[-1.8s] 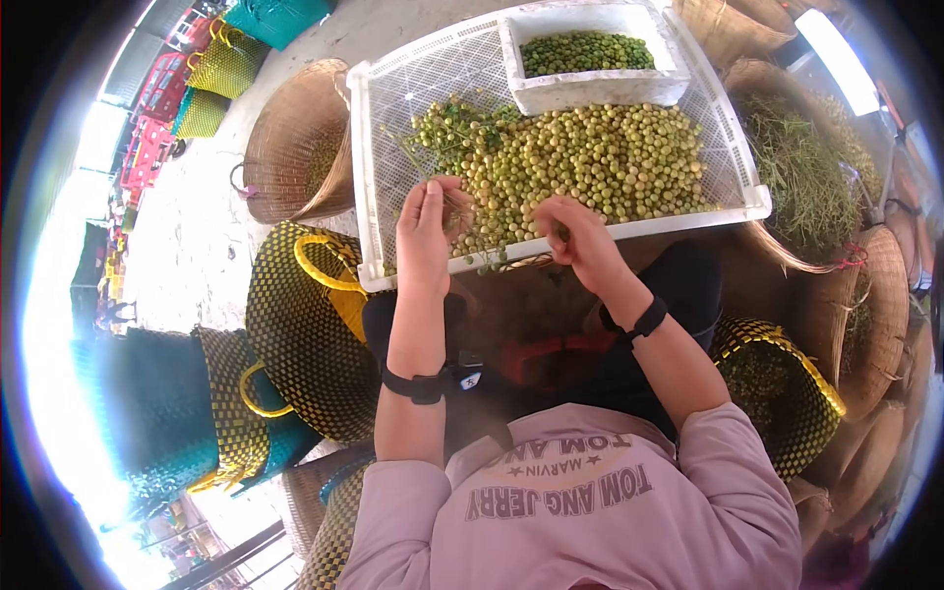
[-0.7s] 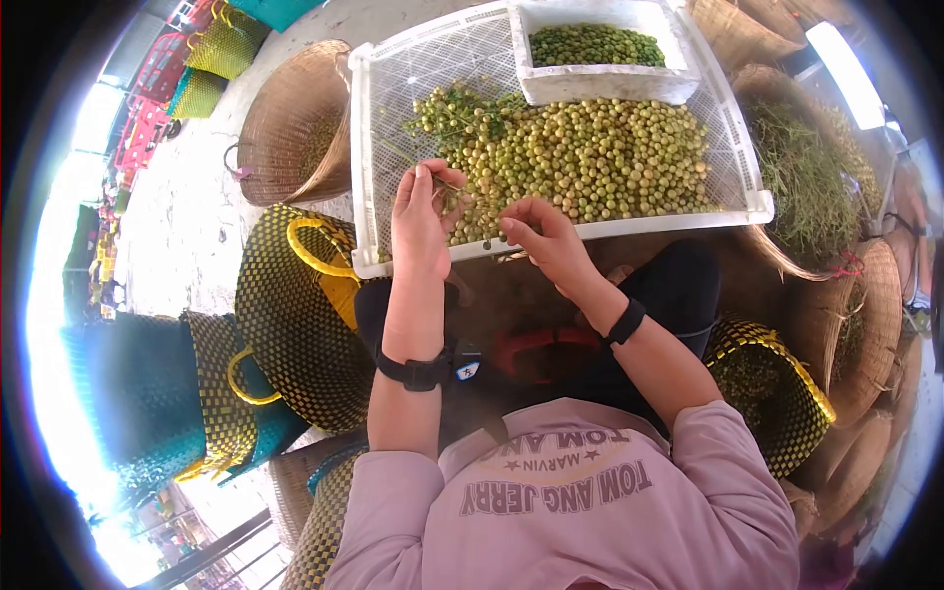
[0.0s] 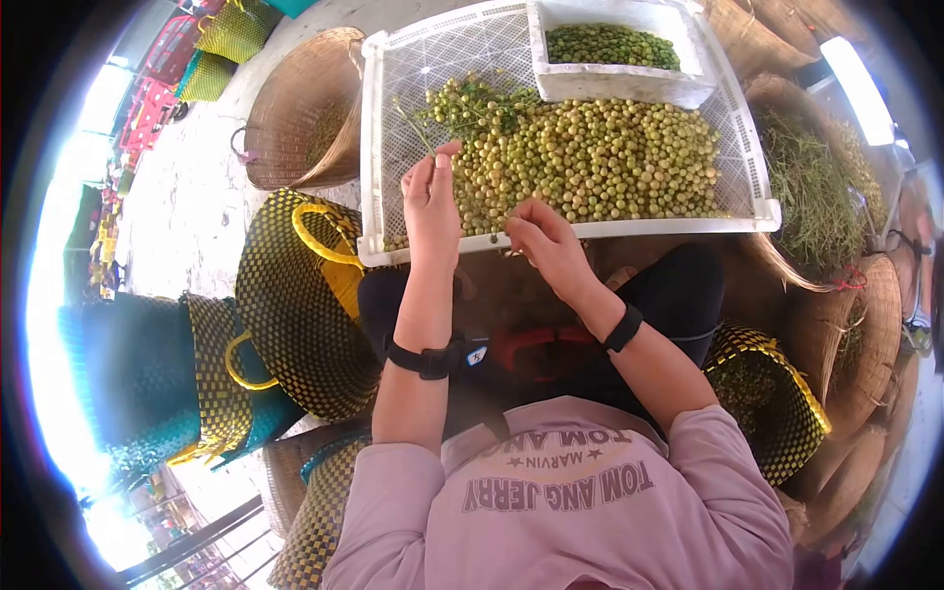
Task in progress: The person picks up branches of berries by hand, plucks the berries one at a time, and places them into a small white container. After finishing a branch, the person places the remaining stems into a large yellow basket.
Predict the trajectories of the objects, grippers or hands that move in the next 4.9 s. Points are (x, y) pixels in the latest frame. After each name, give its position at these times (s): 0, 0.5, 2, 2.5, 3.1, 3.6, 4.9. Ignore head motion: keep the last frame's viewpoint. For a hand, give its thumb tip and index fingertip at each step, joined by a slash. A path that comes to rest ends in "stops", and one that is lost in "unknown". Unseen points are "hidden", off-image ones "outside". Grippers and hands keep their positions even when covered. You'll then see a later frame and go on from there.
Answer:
berry branch: (460, 189) (484, 214) (453, 191) (427, 184) (427, 183) (419, 185) (308, 302)
left hand: (435, 156)/(451, 149) (452, 160)/(476, 159) (416, 158)/(442, 149) (398, 168)/(416, 158) (399, 166)/(418, 155) (389, 168)/(408, 156) (290, 294)/(282, 288)
right hand: (510, 220)/(516, 231) (537, 184)/(517, 198) (519, 216)/(512, 226) (528, 219)/(521, 231) (521, 225)/(511, 243) (516, 230)/(501, 239) (458, 93)/(462, 94)

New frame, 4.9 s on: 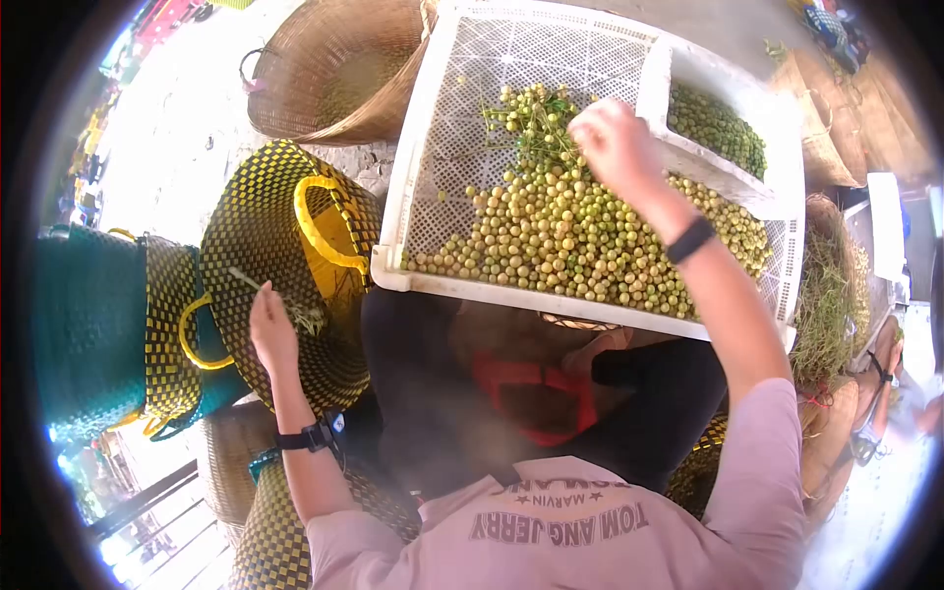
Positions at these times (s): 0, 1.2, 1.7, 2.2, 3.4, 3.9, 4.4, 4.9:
berry branch: hidden (627, 237) (636, 306) (613, 277) (589, 289) (293, 318) hidden hidden
leafy berry branch: hidden hidden hidden hidden hidden (595, 152) (557, 140) (549, 194)
left hand: (274, 294)/(264, 280) (632, 186)/(641, 182) (658, 219)/(669, 218) (608, 201)/(634, 195) (555, 218)/(582, 204) (278, 296)/(279, 286) (518, 165)/(504, 175) (535, 144)/(527, 157)
right hand: (577, 128)/(578, 129) (674, 264)/(640, 260) (664, 312)/(634, 312) (656, 328)/(631, 332) (646, 307)/(625, 306) (646, 206)/(650, 200) (584, 149)/(584, 154) (585, 180)/(586, 180)

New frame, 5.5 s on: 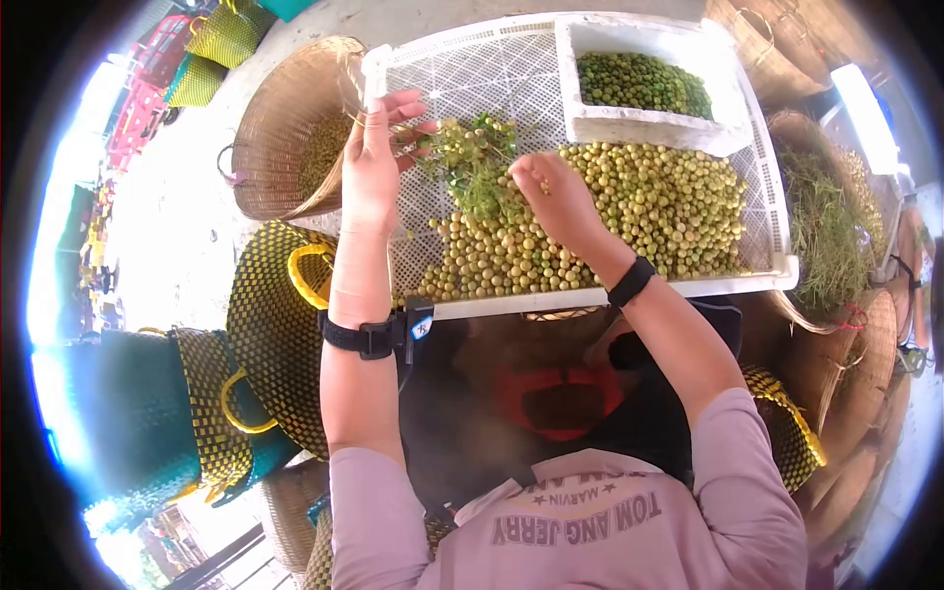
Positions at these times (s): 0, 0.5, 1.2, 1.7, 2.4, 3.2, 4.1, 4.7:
leafy berry branch: (481, 186) (509, 194) (555, 276) (562, 298) (554, 302) (566, 310) (557, 371) (557, 381)
left hand: (374, 100)/(412, 97) (467, 138)/(491, 156) (471, 207)/(507, 223) (471, 229)/(509, 239) (480, 234)/(516, 246) (496, 243)/(531, 255) (497, 288)/(534, 304) (507, 302)/(540, 317)
right hand: (518, 176)/(519, 176) (537, 184)/(523, 189) (592, 283)/(575, 268) (646, 299)/(621, 312) (661, 233)/(653, 223) (623, 293)/(610, 298) (649, 303)/(628, 321) (634, 315)/(616, 342)

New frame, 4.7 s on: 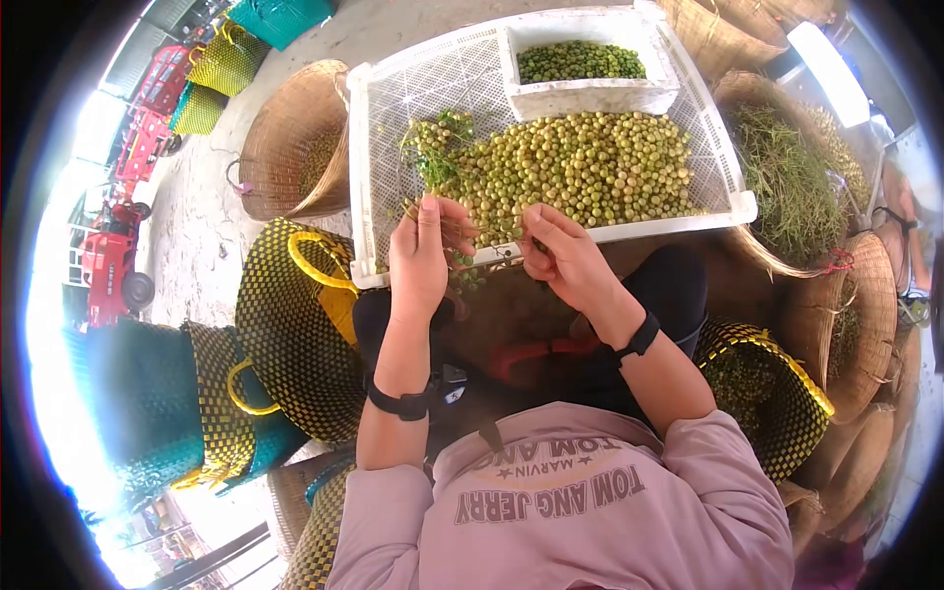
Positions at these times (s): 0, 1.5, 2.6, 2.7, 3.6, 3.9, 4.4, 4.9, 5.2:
leafy berry branch: (462, 248) (462, 251) (463, 246) (460, 245) (478, 237) (479, 234) (479, 240) (460, 240) (488, 256)
left hand: (425, 198)/(459, 217) (419, 196)/(454, 209) (420, 200)/(452, 208) (414, 198)/(448, 204) (455, 202)/(489, 201) (451, 201)/(487, 201) (447, 196)/(482, 190) (433, 197)/(475, 186) (456, 206)/(499, 209)
right hand: (538, 209)/(527, 235) (539, 227)/(523, 240) (550, 213)/(534, 224) (547, 215)/(532, 226) (503, 233)/(496, 243) (506, 234)/(495, 246) (502, 233)/(497, 240) (518, 223)/(506, 234) (488, 234)/(474, 232)

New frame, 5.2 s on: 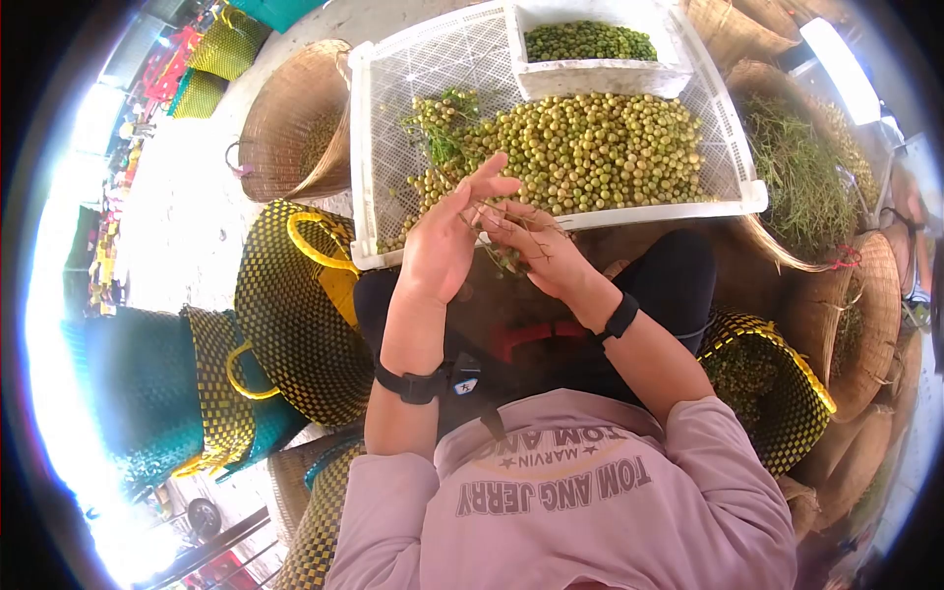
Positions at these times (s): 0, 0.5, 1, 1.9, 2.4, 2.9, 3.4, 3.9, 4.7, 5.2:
leafy berry branch: (494, 236) (498, 229) (479, 226) (493, 232) (464, 222) (468, 221) (452, 215) (435, 202) (423, 201) (423, 202)
left hand: (461, 184)/(507, 187) (484, 200)/(493, 200) (460, 190)/(479, 185) (494, 199)/(501, 205) (441, 186)/(447, 187) (441, 189)/(448, 187) (434, 189)/(441, 187) (429, 184)/(436, 188) (419, 186)/(426, 183) (427, 185)/(434, 186)
right hand: (494, 213)/(480, 211) (516, 205)/(509, 213) (532, 211)/(520, 217) (519, 216)/(507, 221) (532, 209)/(521, 208) (515, 211)/(504, 226) (514, 215)/(500, 228) (510, 215)/(504, 224) (516, 214)/(502, 228) (504, 219)/(494, 226)

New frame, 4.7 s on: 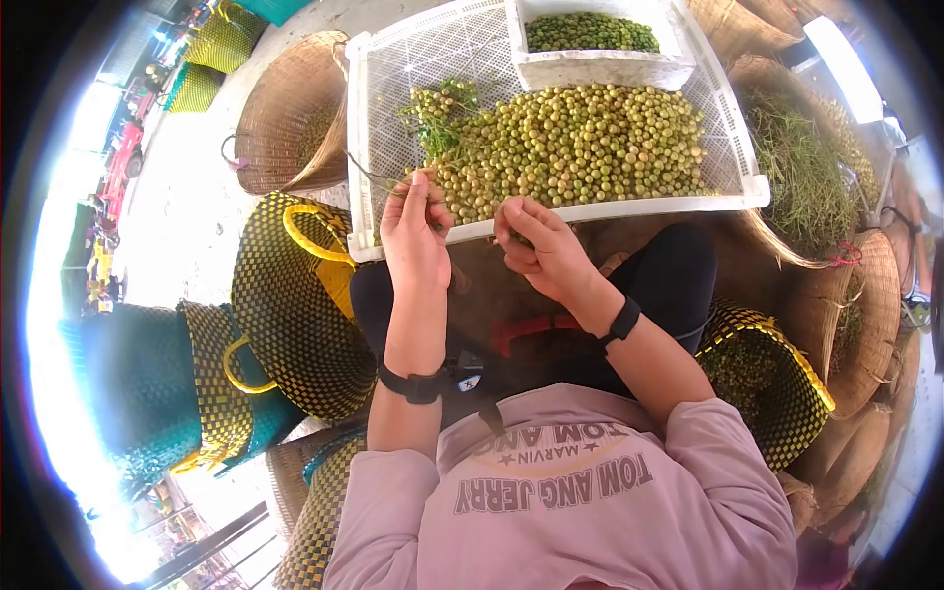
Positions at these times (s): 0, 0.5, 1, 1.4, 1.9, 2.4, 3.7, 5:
leafy berry branch: (420, 192) (421, 193) (461, 195) (279, 289) hidden hidden hidden hidden
leafy berry branch: (437, 137) (437, 137) (437, 137) (437, 137) (437, 137) (434, 116) (432, 112) (447, 121)
left hand: (417, 177)/(424, 174) (425, 176)/(432, 177) (445, 175)/(455, 176) (277, 285)/(281, 282) (420, 142)/(395, 149) (393, 98)/(409, 100) (390, 105)/(401, 98) (397, 121)/(414, 111)
right hand: (516, 205)/(502, 220) (504, 211)/(493, 217) (482, 199)/(478, 214) (570, 56)/(560, 57) (543, 9)/(553, 14) (498, 141)/(505, 148) (462, 144)/(453, 147) (545, 138)/(547, 136)

